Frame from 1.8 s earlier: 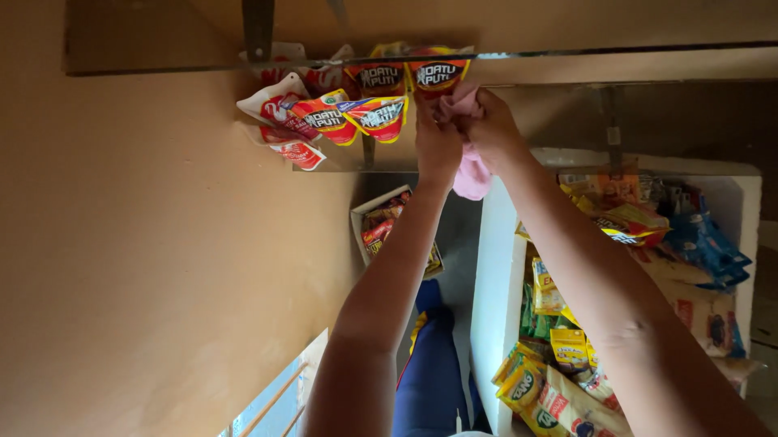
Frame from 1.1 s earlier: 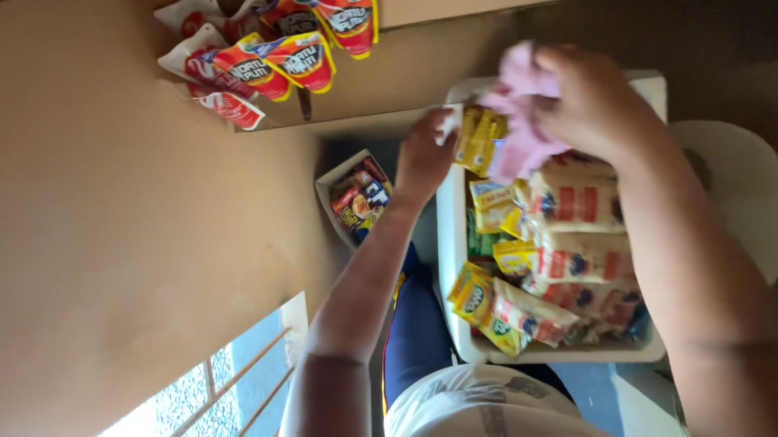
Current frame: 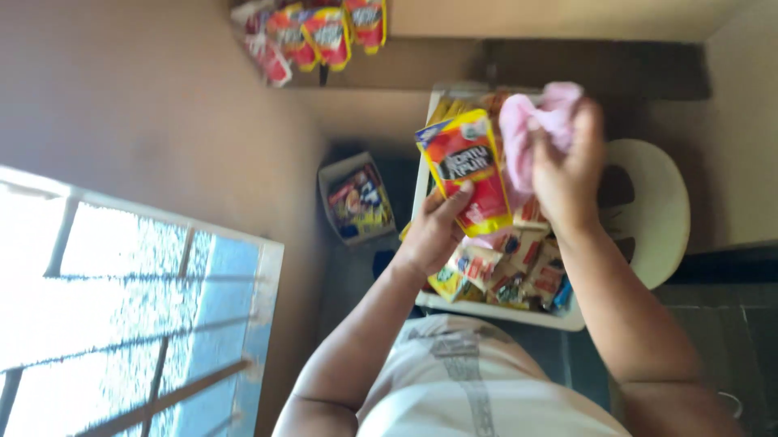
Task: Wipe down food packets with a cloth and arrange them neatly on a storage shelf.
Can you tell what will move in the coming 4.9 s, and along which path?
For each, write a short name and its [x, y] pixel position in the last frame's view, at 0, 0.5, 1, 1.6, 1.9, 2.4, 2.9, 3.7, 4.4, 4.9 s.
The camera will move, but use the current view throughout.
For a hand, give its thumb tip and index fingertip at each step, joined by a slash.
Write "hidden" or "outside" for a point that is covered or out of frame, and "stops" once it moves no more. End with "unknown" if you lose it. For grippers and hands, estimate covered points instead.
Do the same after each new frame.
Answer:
pink cloth: [532, 134] [501, 193] [556, 182] [463, 247] [467, 240] [481, 271] [500, 234] [489, 172] [462, 162] [410, 131]
red and yellow Datu Puti pouch: [467, 172] [482, 235] [512, 232] [436, 197] [439, 198] [440, 198] [492, 200] [461, 204] [410, 143] [397, 66]
left hand: [468, 194]/[482, 183] [499, 270]/[490, 208] [500, 232]/[498, 212] [411, 198]/[475, 201] [428, 190]/[460, 193] [458, 199]/[451, 193] [487, 204]/[435, 169] [449, 224]/[448, 184] [415, 165]/[411, 152] [394, 94]/[370, 60]
right hand: [538, 119]/[551, 103] [482, 210]/[511, 165] [548, 193]/[563, 157] [470, 260]/[461, 245] [476, 261]/[456, 244] [494, 258]/[477, 252] [508, 215]/[506, 194] [479, 190]/[482, 163] [463, 172]/[463, 176] [403, 93]/[406, 76]

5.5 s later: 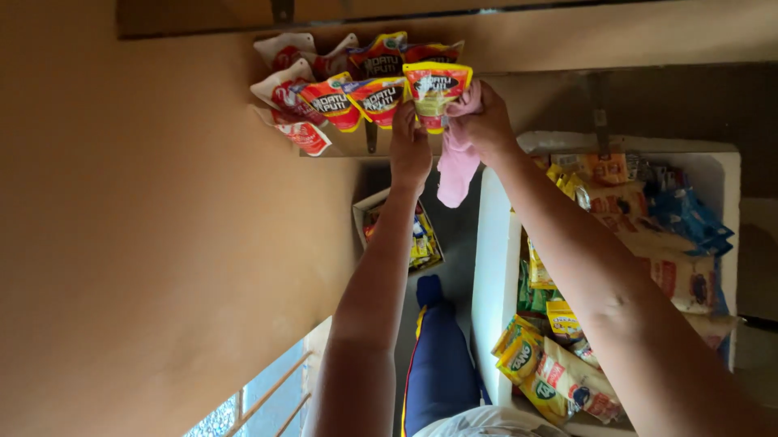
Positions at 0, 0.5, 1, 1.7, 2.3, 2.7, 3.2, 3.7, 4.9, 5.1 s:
pink cloth: [458, 152] [483, 146] [449, 174] [455, 152] [447, 151] [443, 158] [508, 147] [466, 175] [639, 295] [665, 289]
red and yellow Datu Puti pouch: [436, 95] [437, 120] [433, 128] [440, 102] [428, 102] [423, 102] [420, 109] [416, 102] [458, 170] [458, 170]
beige sugar packet with red label: [644, 237] [644, 237] [644, 237] [644, 237] [644, 237] [644, 237] [644, 237] hidden [591, 274] [608, 270]
left hand: [420, 127]/[412, 103] [431, 146]/[413, 115] [445, 131]/[425, 131] [429, 125]/[409, 111] [405, 117]/[355, 114] [409, 126]/[355, 124] [425, 131]/[376, 113] [421, 144]/[408, 120] [598, 283]/[578, 261] [624, 299]/[613, 275]
right hand: [448, 115]/[453, 87] [477, 136]/[469, 113] [447, 182]/[453, 163] [447, 131]/[444, 112] [439, 120]/[443, 103] [441, 127]/[441, 104] [515, 122]/[521, 98] [445, 157]/[445, 144] [618, 308]/[635, 284] [645, 298]/[644, 280]

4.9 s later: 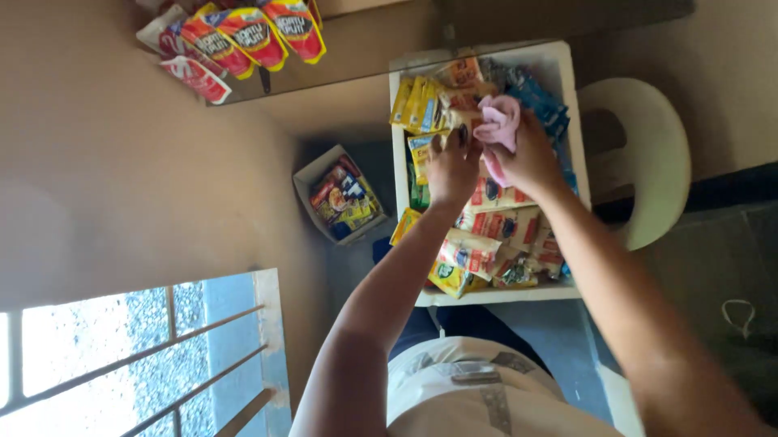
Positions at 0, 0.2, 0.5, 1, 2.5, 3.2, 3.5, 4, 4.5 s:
pink cloth: [497, 127] [526, 120] [552, 110] [459, 207] [525, 218] [508, 197] [574, 147] [499, 243] [491, 194]
beige sugar packet with red label: [477, 140] [491, 131] [509, 151] [443, 163] [486, 229] [469, 197] [501, 215] [443, 175] [458, 189]
left hand: [479, 142]/[457, 127] [495, 142]/[479, 122] [530, 166]/[508, 135] [410, 177]/[411, 137] [485, 246]/[493, 188] [491, 234]/[491, 185] [497, 231]/[502, 185] [440, 184]/[435, 151] [464, 188]/[466, 155]
right hand: [487, 149]/[489, 117] [510, 134]/[509, 120] [536, 123]/[541, 100] [461, 204]/[466, 168] [520, 207]/[514, 192] [494, 201]/[503, 153] [551, 131]/[541, 121] [543, 201]/[542, 192] [512, 188]/[512, 148]

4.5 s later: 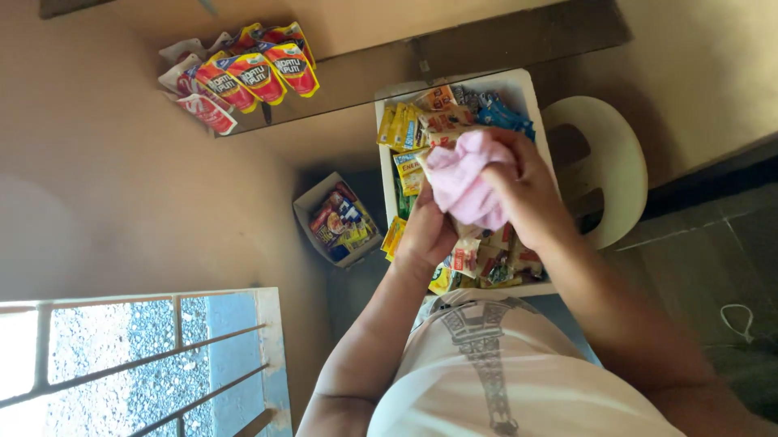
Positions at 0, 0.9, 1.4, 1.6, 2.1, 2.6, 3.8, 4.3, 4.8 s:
pink cloth: [469, 177] [462, 169] [490, 198] [530, 201] [581, 143] outside outside outside [514, 164]
beige sugar packet with red label: [444, 182] [461, 199] [452, 174] [465, 180] [530, 108] outside outside hidden hidden
beige sugar packet with red label: hidden hidden hidden hidden hidden [578, 98] [578, 98] [578, 98] [487, 150]
left hand: [448, 179]/[449, 152] [481, 226]/[479, 181] [445, 181]/[445, 155] [448, 179]/[458, 160] [526, 114]/[521, 106] outside outside outside/[645, 4] [478, 190]/[447, 163]
right hand: [486, 170]/[485, 137] [471, 166]/[476, 141] [467, 201]/[483, 156] [509, 191]/[508, 178] [559, 137]/[565, 106] outside outside outside [498, 182]/[517, 140]

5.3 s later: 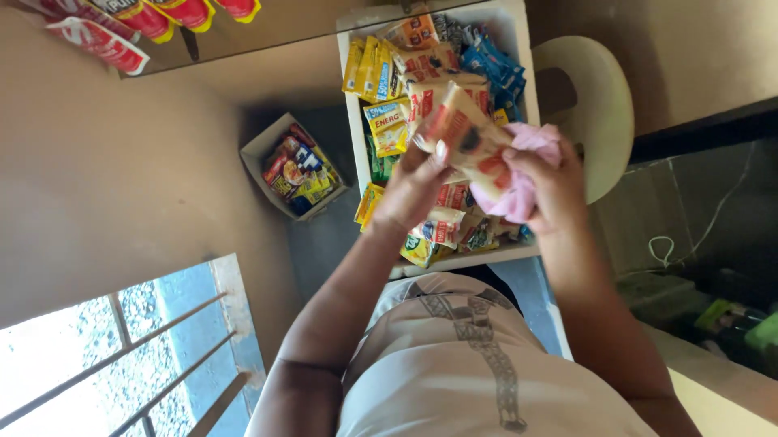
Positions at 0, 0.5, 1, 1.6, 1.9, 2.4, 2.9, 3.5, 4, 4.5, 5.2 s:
pink cloth: [523, 172] [462, 143] [487, 124] [533, 132] [489, 176] [496, 123] [524, 108] [546, 146] [574, 71] [540, 135] [553, 141]
beige sugar packet with red label: [468, 140] [431, 149] [458, 194] [478, 156] [407, 144] [470, 169] [493, 179] [494, 145] [514, 175] [521, 180] [532, 146]
left hand: [448, 148]/[449, 114] [438, 135]/[450, 115] [424, 139]/[460, 127] [492, 198]/[472, 126] [398, 122]/[404, 99] [479, 163]/[475, 129] [484, 146]/[482, 132] [424, 142]/[429, 126] [497, 178]/[496, 149] [493, 177]/[479, 130] [475, 171]/[468, 140]
right hand: [507, 157]/[521, 141] [427, 176]/[428, 170] [482, 143]/[465, 90] [568, 85]/[526, 90] [482, 163]/[487, 143] [494, 112]/[508, 89] [520, 84]/[519, 85] [536, 125]/[539, 102] [573, 61]/[586, 34] [529, 114]/[523, 125] [537, 113]/[539, 104]

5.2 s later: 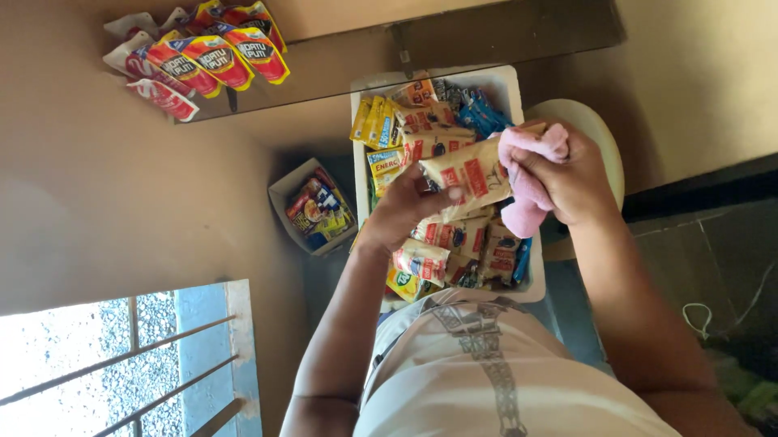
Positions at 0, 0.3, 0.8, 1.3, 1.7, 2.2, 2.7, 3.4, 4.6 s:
pink cloth: [530, 174] [517, 194] [525, 170] [543, 166] [559, 175] outside outside outside [696, 14]
beige sugar packet with red label: [478, 174] [473, 167] [441, 162] [470, 162] [515, 126] outside outside outside hidden
left hand: [460, 200]/[456, 173] [441, 179]/[431, 141] [441, 160]/[434, 141] [475, 162]/[475, 149] [513, 148]/[500, 105] outside outside outside unknown
right hand: [514, 148]/[515, 141] [521, 161]/[523, 155] [522, 153]/[530, 134] [535, 151]/[535, 160] [542, 148]/[541, 129] outside outside outside outside

